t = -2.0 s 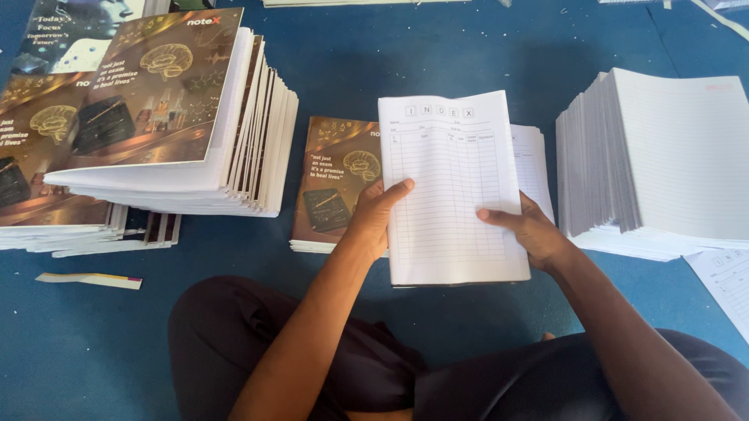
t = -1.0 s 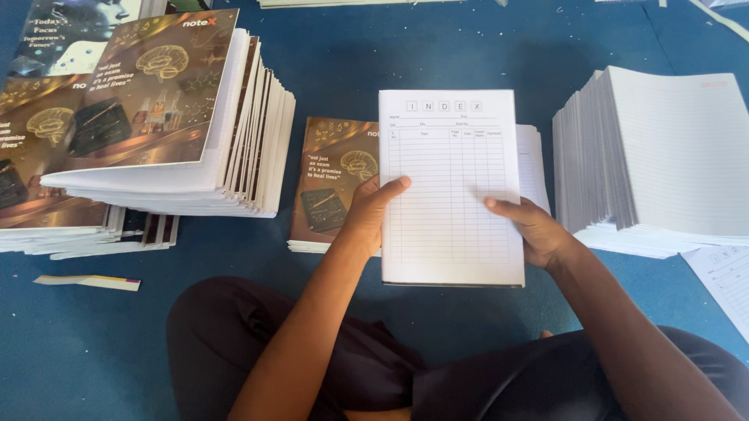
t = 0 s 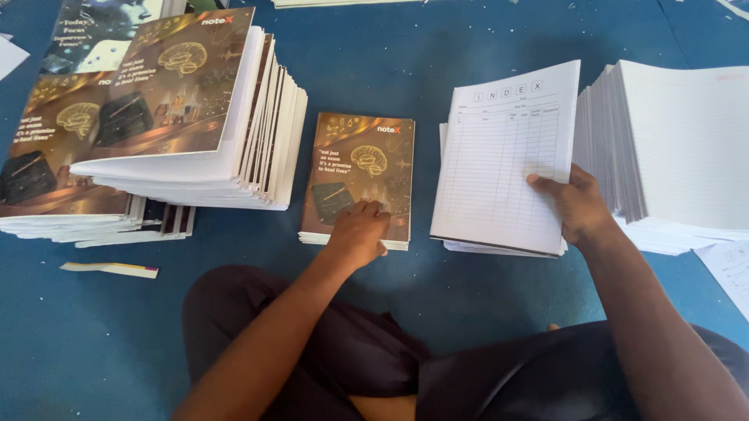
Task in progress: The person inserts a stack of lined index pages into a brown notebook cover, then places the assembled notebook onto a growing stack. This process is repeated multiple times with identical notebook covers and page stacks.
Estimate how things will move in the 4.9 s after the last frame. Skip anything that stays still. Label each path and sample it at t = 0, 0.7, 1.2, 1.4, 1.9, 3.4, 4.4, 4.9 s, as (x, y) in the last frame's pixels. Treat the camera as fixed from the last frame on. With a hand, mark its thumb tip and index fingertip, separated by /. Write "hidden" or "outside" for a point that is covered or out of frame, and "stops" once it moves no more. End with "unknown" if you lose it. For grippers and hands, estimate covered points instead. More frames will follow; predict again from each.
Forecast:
white page bundle with index front and dark bottom edge: (506, 161) (511, 165) (524, 161) (525, 161) (497, 177) (504, 159) (448, 163) (446, 168)
brown noteX notebook cover: (359, 175) (365, 171) (364, 169) (365, 168) (373, 171) (429, 164) (430, 158) (437, 166)
left hand: (382, 249)/(385, 223) (392, 220)/(387, 219) (394, 218)/(383, 216) (397, 222)/(384, 218) (421, 232)/(403, 215) (374, 174)/(374, 156) (365, 161)/(372, 141) (372, 166)/(381, 145)
right hand: (532, 180)/(536, 166) (533, 182)/(540, 172) (539, 177)/(544, 170) (538, 178)/(545, 170) (511, 193)/(521, 184) (491, 191)/(485, 183) (478, 195)/(476, 177) (479, 197)/(478, 190)

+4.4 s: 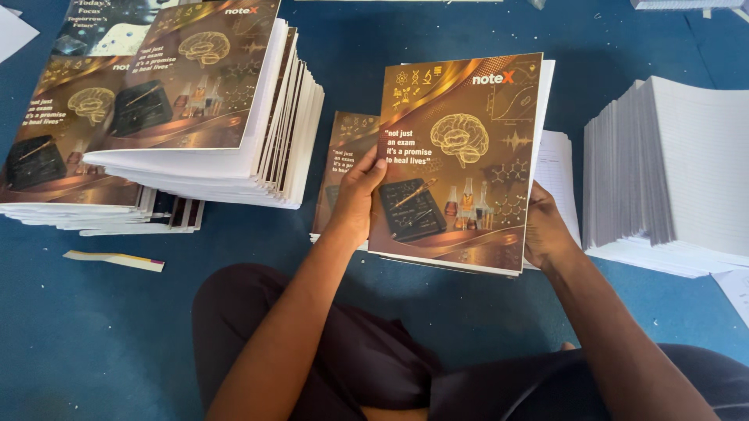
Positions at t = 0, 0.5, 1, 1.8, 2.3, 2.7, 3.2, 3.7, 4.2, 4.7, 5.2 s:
white page bundle with index front and dark bottom edge: (468, 167) (468, 173) (464, 174) (459, 172) (461, 182) (454, 181) (436, 178) (414, 121) (235, 54) (175, 78) (199, 90)
brown noteX notebook cover: (456, 161) (464, 170) (461, 172) (459, 170) (463, 178) (451, 177) (434, 175) (409, 115) (220, 47) (159, 72) (185, 82)
left hand: (384, 161)/(392, 141) (392, 167)/(400, 146) (388, 163)/(405, 159) (393, 169)/(404, 162) (406, 176)/(415, 168) (399, 172)/(406, 164) (386, 170)/(393, 161) (317, 136)/(347, 131) (337, 155)/(357, 159) (334, 154)/(348, 148) (361, 170)/(372, 157)
right hand: (497, 201)/(495, 183) (498, 203)/(497, 196) (497, 212)/(494, 199) (499, 204)/(487, 202) (501, 207)/(493, 198) (488, 223)/(505, 183) (486, 207)/(480, 187) (466, 163)/(460, 135) (285, 69)/(280, 46) (210, 88)/(211, 71) (227, 102)/(234, 90)

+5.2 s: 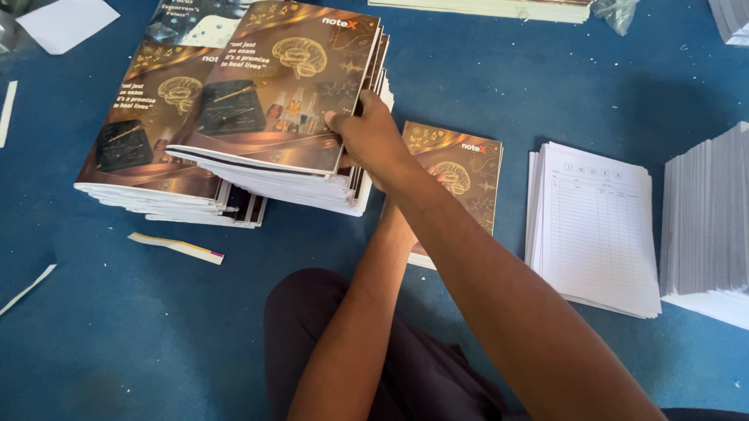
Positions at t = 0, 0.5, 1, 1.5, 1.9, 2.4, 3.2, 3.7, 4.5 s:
white page bundle with index front and dark bottom edge: (281, 91) (286, 103) (289, 149) stops
folded white index sheet: (598, 227) (598, 227) (598, 227) (598, 227) (598, 227) (598, 227) (598, 227) (601, 220) (559, 212)
left hand: (432, 187)/(443, 175) (418, 168)/(431, 168) (422, 171)/(427, 169) (433, 185)/(444, 186) (441, 194)/(451, 198) (483, 211)/(489, 210) (532, 281)/(557, 262) (535, 298)/(562, 277) (485, 200)/(491, 216)
right hand: (329, 112)/(333, 99) (339, 133)/(363, 112) (366, 107)/(396, 100) (528, 190)/(532, 181) (592, 246)/(606, 234) (604, 269)/(634, 268) (585, 276)/(660, 269) (595, 281)/(658, 251) (545, 264)/(575, 210)

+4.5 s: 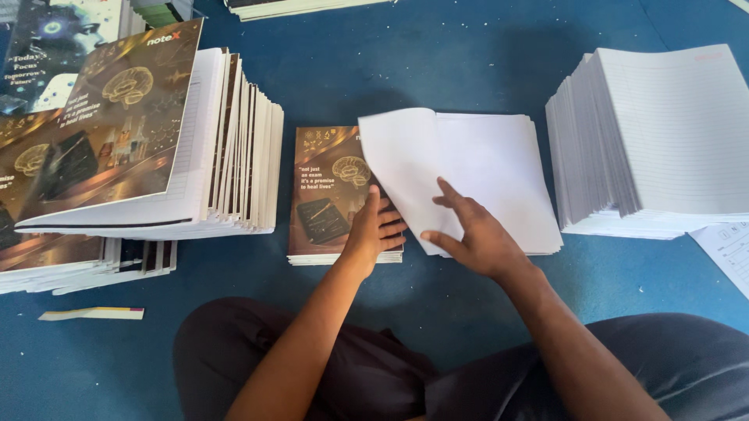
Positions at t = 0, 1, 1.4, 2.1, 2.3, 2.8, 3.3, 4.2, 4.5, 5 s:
bundle of white lined pages: (680, 129) (680, 129) (680, 129) (680, 129) (680, 129) (680, 128) (687, 124) (565, 109) (494, 125) (416, 172)
left hand: (373, 188)/(393, 200) (362, 201)/(368, 194) (354, 212)/(358, 206) (356, 199)/(362, 198) (359, 200)/(364, 199) (359, 201)/(364, 201) (361, 201)/(367, 201) (372, 189)/(383, 189) (394, 178)/(407, 176) (386, 164)/(397, 163)
right hand: (428, 235)/(447, 178) (466, 211)/(485, 187) (472, 214)/(484, 191) (613, 134)/(621, 113) (689, 132)/(703, 118) (731, 171)/outside outside (632, 128)/(631, 111) (543, 159)/(545, 140) (454, 239)/(433, 212)

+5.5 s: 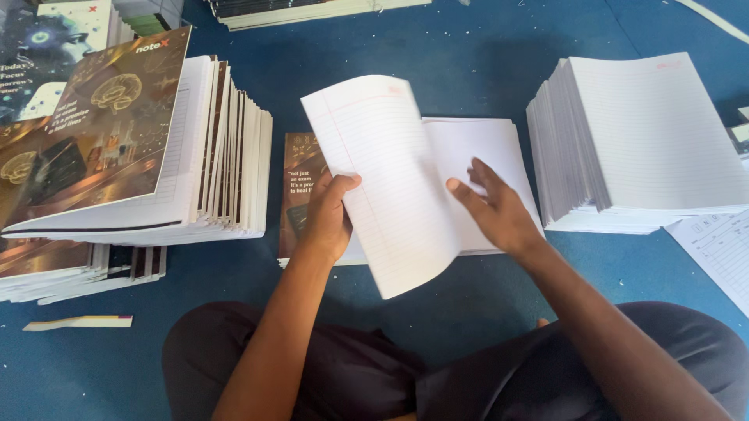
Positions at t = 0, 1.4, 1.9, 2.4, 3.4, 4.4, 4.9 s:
folded white index sheet: (462, 164) (418, 190) (410, 190) (418, 177) (435, 181) (408, 176) (407, 176)
bundle of white lined pages: (384, 184) (484, 152) (475, 156) (466, 159) (436, 169) (408, 172) (407, 173)
left hand: (354, 178)/(363, 158) (362, 232)/(322, 207) (357, 198)/(336, 183) (390, 195)/(406, 192) (371, 189)/(381, 181) (350, 183)/(364, 177) (350, 185)/(363, 180)
right hand: (450, 186)/(469, 171) (513, 169)/(521, 153) (506, 173)/(517, 159) (490, 181)/(496, 165) (468, 183)/(464, 166) (447, 205)/(442, 174) (447, 205)/(444, 178)

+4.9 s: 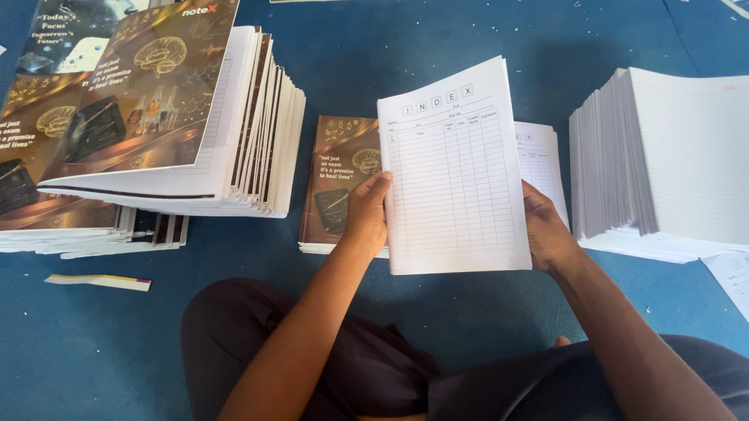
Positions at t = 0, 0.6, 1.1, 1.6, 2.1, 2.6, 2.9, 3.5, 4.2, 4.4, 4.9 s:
folded white index sheet: (453, 173) (455, 174) (454, 173) (451, 175) (487, 159) (526, 146) (525, 149) (530, 152) (520, 156) (489, 169) (470, 177)
bundle of white lined pages: (454, 170) (456, 172) (454, 173) (451, 175) (487, 159) (526, 146) (525, 149) (530, 152) (520, 156) (489, 169) (470, 177)
brown noteX notebook cover: (349, 178) (349, 178) (349, 178) (349, 178) (349, 178) (349, 178) (373, 175) (372, 167) (376, 174) (381, 169) (399, 175)
left hand: (388, 175)/(400, 171) (399, 174)/(407, 172) (410, 173)/(422, 163) (407, 176)/(415, 167) (423, 206)/(401, 193) (392, 238)/(400, 218) (399, 228)/(400, 219) (399, 213)/(388, 209) (412, 223)/(394, 218) (420, 209)/(402, 206) (439, 219)/(431, 208)
right hand: (489, 208)/(487, 178) (489, 200)/(481, 188) (512, 179)/(489, 181) (509, 187)/(490, 182) (519, 189)/(522, 174) (556, 177)/(558, 164) (556, 178)/(559, 166) (549, 180)/(550, 168) (539, 184)/(539, 172) (513, 195)/(516, 183) (482, 204)/(483, 191)

